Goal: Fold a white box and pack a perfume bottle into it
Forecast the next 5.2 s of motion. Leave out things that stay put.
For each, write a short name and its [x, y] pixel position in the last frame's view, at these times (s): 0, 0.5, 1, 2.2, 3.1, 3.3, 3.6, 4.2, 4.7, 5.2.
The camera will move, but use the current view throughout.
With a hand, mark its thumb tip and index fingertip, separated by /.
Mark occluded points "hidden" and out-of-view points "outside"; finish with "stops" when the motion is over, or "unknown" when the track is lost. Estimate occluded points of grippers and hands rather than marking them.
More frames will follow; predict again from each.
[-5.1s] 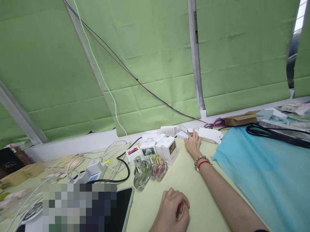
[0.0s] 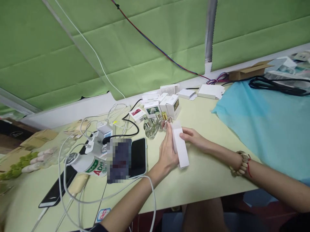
white folding cardboard box: [180, 144] [181, 144] [185, 136] [186, 142] [180, 140] [180, 141] [180, 141] [179, 144] stops
right hand: [179, 135]/[170, 129] [178, 142]/[172, 127] [180, 131]/[180, 118] [182, 136]/[175, 122] [181, 137]/[176, 122] [180, 137]/[176, 123] [180, 137]/[175, 124] [180, 139]/[173, 125] [180, 140]/[173, 126] [180, 145]/[174, 126]

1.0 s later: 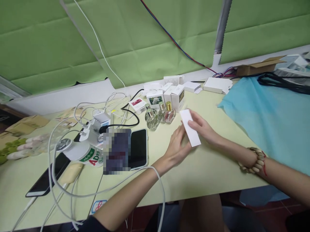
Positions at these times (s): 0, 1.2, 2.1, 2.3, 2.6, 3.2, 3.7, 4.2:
white folding cardboard box: [190, 128] [192, 134] [185, 132] [184, 132] [185, 133] [184, 135] stops
right hand: [187, 121]/[185, 109] [189, 126]/[180, 113] [187, 127]/[181, 113] [186, 127]/[180, 114] [187, 128]/[179, 115] [187, 129]/[178, 115] [187, 130]/[177, 116] [186, 136]/[179, 117]

